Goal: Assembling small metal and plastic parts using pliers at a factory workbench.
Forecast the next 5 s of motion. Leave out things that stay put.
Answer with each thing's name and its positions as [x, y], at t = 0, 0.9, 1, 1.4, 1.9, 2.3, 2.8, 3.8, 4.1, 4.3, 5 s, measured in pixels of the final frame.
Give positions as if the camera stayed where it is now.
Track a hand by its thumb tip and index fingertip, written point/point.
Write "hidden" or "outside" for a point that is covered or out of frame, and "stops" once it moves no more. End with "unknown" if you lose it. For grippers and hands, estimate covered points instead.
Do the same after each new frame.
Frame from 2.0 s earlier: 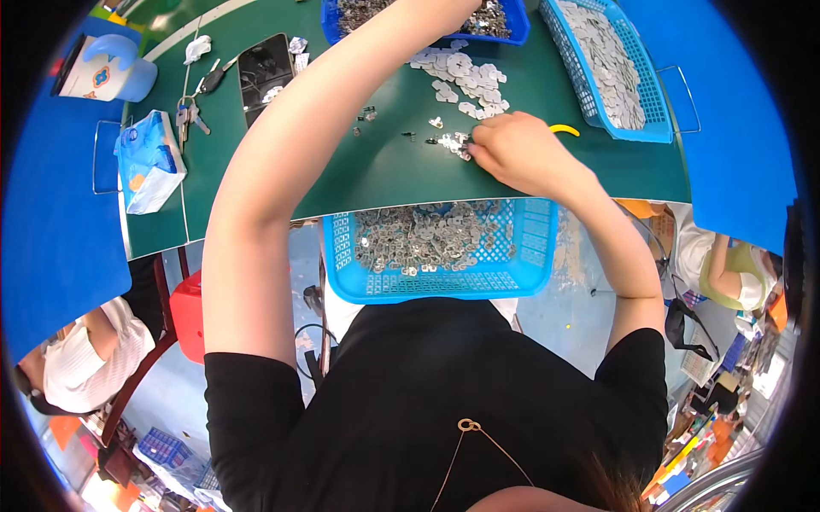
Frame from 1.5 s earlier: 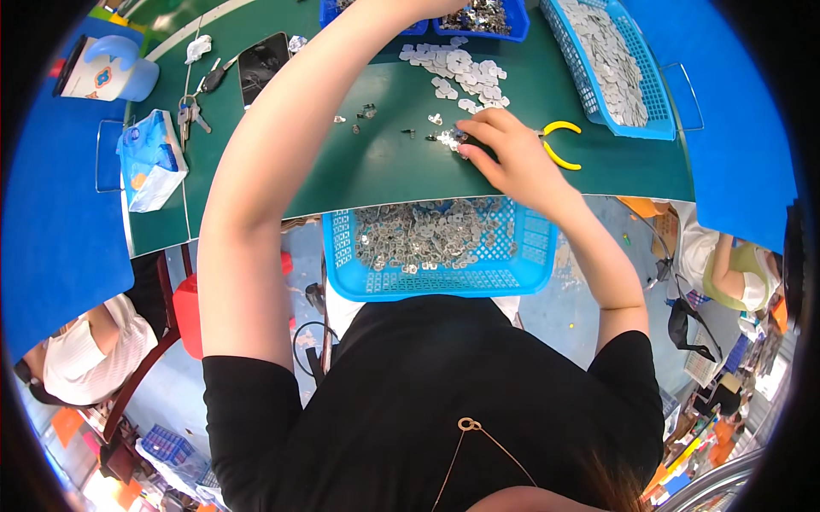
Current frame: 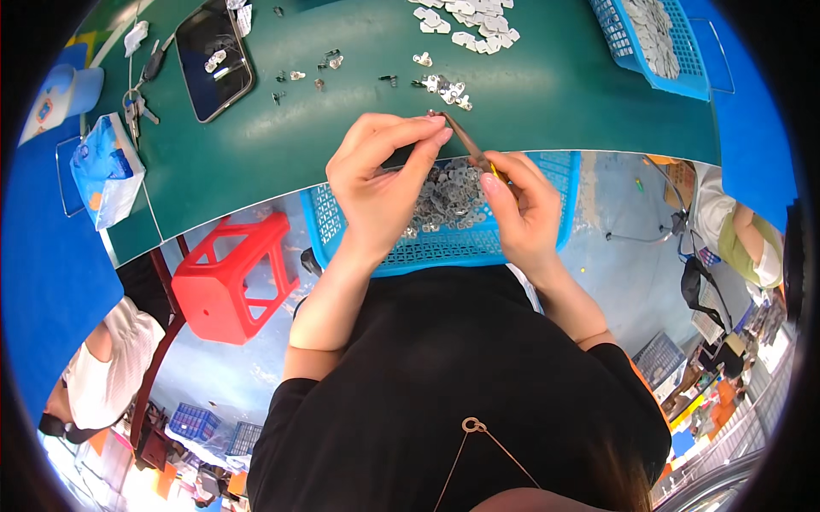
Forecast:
yellow-handled needle-nose pliers: [482, 159] [482, 162] [485, 165] [482, 171] [478, 173] [478, 175] [473, 210] [490, 172] [485, 176] [485, 177] [520, 176]
small metal spring clip: [434, 115] [443, 118] [447, 119] [445, 122] [445, 125] [444, 125] [442, 151] hidden hidden hidden hidden
small metal spring clip: hidden hidden hidden hidden hidden hidden hidden [445, 115] [445, 119] [447, 120] [488, 115]
left hand: [439, 135]/[435, 120] [433, 127]/[424, 104] [426, 119]/[419, 102] [436, 115]/[438, 118] [438, 115]/[438, 121] [435, 116]/[437, 124] [432, 139]/[446, 136] [445, 130]/[439, 117] [443, 131]/[438, 118] [445, 132]/[441, 121] [462, 111]/[457, 92]
right hand: [488, 179]/[481, 155] [490, 174]/[476, 162] [493, 174]/[475, 165] [495, 177]/[476, 168] [494, 176]/[474, 168] [496, 176]/[474, 174] [504, 194]/[463, 215] [498, 180]/[488, 156] [495, 183]/[482, 161] [497, 183]/[483, 161] [542, 168]/[507, 177]

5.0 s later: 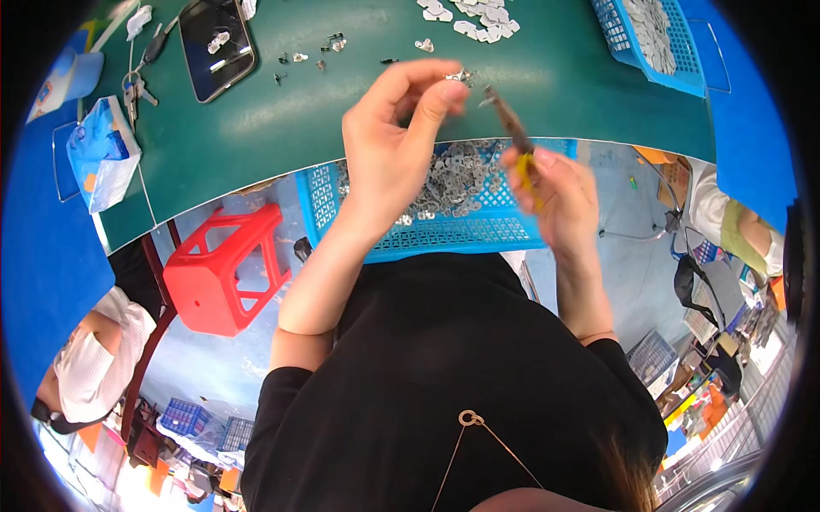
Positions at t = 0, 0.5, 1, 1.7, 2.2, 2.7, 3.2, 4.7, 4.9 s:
yellow-handled needle-nose pliers: [523, 146] [529, 119] [497, 117] [494, 119] [490, 124] [523, 132] [549, 114] [532, 118] [540, 109]
small metal spring clip: hidden [455, 59] [440, 44] [455, 72] [451, 75] [488, 73] [490, 73] hidden hidden
left hand: [462, 92]/[457, 74] [443, 57]/[438, 50] [420, 45]/[429, 30] [435, 60]/[443, 57] [433, 61]/[443, 64] [455, 62]/[459, 65] [455, 99]/[454, 90] [436, 49]/[421, 38] [423, 42]/[414, 40]
right hand: [540, 152]/[505, 161] [526, 134]/[534, 118] [501, 139]/[496, 105] [504, 141]/[490, 113] [504, 139]/[475, 121] [544, 134]/[497, 153] [553, 132]/[543, 107] [535, 134]/[536, 119] [541, 125]/[544, 106]

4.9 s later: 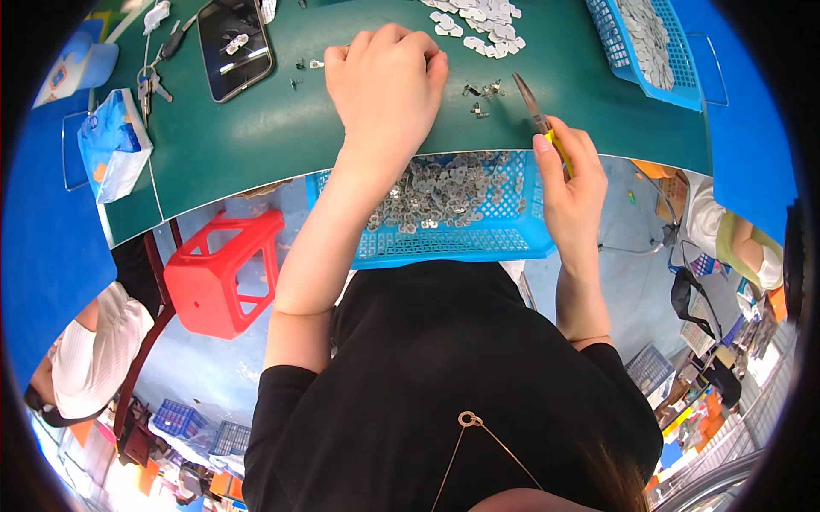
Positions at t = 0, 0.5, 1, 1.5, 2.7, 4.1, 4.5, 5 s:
yellow-handled needle-nose pliers: [542, 124] [518, 132] [519, 136] [520, 137] [543, 120] [493, 138] stops
small metal spring clip: hidden hidden hidden hidden [424, 62] [450, 74] [458, 96] [453, 92]
left hand: [435, 57]/[427, 54] [474, 91]/[469, 77] [478, 93]/[473, 81] [482, 93]/[476, 81] [416, 73]/[405, 65] [456, 106]/[451, 88] [434, 83]/[441, 82] [437, 80]/[444, 83]
right hand: [543, 140]/[546, 122] [524, 154]/[509, 124] [525, 157]/[505, 129] [525, 154]/[506, 132] [536, 133]/[542, 114] [503, 154]/[477, 127] [508, 154]/[484, 132] [504, 158]/[483, 133]

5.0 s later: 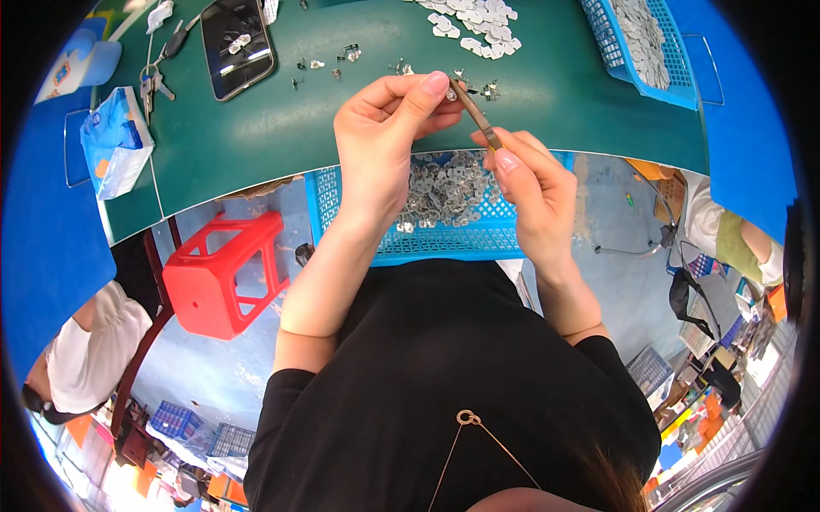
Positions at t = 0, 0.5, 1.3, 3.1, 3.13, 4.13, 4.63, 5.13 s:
yellow-handled needle-nose pliers: [492, 138] [494, 141] [510, 115] [491, 126] [492, 127] [513, 113] [488, 128] [494, 126]
left hand: [435, 79]/[442, 81] [435, 81]/[447, 87] [408, 74]/[402, 68] [434, 63]/[441, 64] [435, 64]/[443, 66] [410, 55]/[410, 43] [450, 75]/[440, 68] [462, 84]/[450, 76]
right hand: [501, 155]/[480, 131] [503, 155]/[485, 132] [503, 130]/[512, 112] [496, 147]/[483, 116] [498, 148]/[485, 117] [506, 129]/[516, 106] [490, 148]/[478, 110] [498, 145]/[485, 116]

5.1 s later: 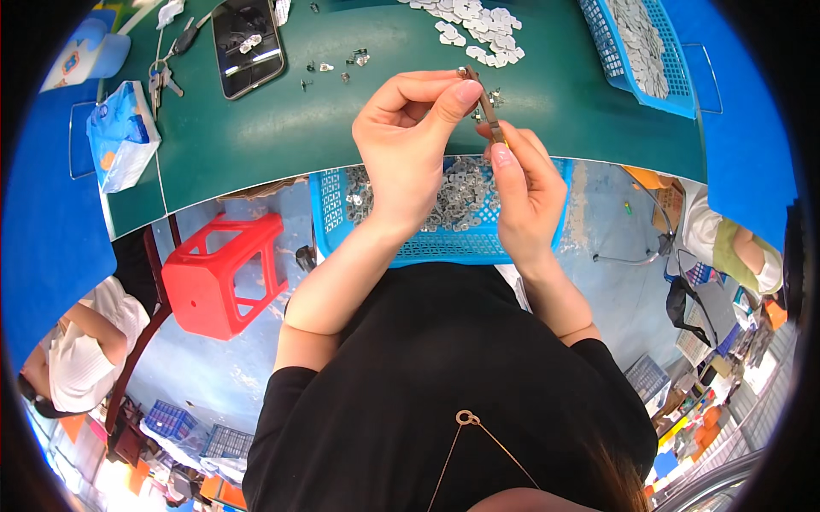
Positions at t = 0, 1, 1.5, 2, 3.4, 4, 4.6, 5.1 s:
yellow-handled needle-nose pliers: [496, 132] [494, 108] [486, 125] [485, 141] [469, 160] [480, 134] stops
small metal spring clip: [464, 73] [438, 66] [426, 64] stops
small metal spring clip: hidden hidden [428, 81] [436, 86] [454, 106] [437, 80] [437, 78] [444, 80]
left hand: [467, 91]/[456, 83] [395, 98]/[391, 86] [420, 90]/[416, 75] [427, 99]/[424, 82] [447, 119]/[456, 91] [427, 94]/[426, 79] [445, 96]/[431, 86] [445, 95]/[436, 86]
right hand: [500, 150]/[488, 122] [491, 118]/[508, 99] [489, 145]/[476, 118] [481, 161]/[478, 125] [464, 169]/[464, 126] [478, 158]/[475, 120] [472, 154]/[467, 121] [472, 152]/[467, 124]

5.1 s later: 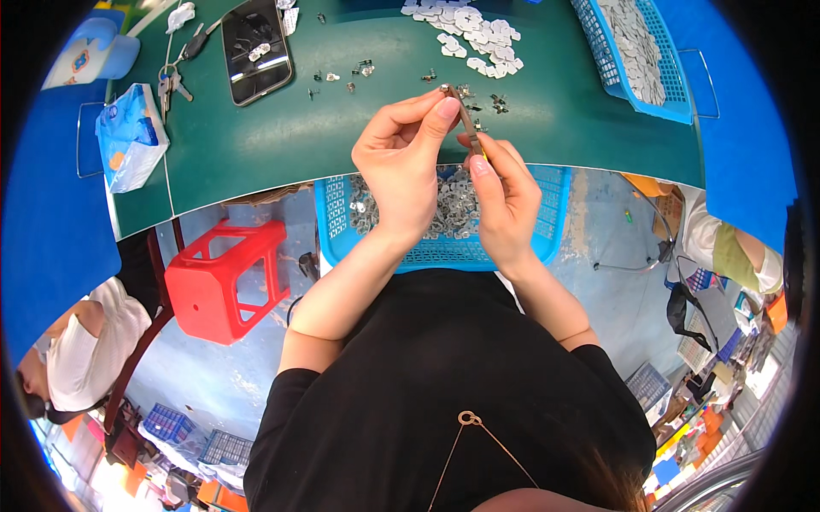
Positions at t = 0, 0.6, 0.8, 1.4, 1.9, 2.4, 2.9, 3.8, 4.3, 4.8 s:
yellow-handled needle-nose pliers: [475, 146] [481, 155] [476, 169] [497, 126] [509, 126] [457, 137] [466, 134] [477, 137] [424, 140] [420, 144]
small metal spring clip: [446, 91] [452, 110] [449, 118] hidden hidden hidden hidden hidden hidden hidden
left hand: [447, 106]/[439, 96] [436, 99]/[439, 97] [432, 104]/[444, 106] [364, 65]/[358, 54] [347, 96]/[338, 87] [348, 88]/[354, 89] [354, 76]/[351, 61] [374, 41]/[380, 31] [356, 104]/[348, 84] [359, 114]/[349, 97]
right hand: [473, 160]/[468, 133] [477, 169]/[473, 145] [493, 171]/[461, 172] [496, 138]/[510, 120] [500, 145]/[512, 115] [458, 164]/[455, 125] [465, 162]/[463, 125] [474, 162]/[472, 125] [426, 162]/[415, 127] [423, 165]/[411, 134]

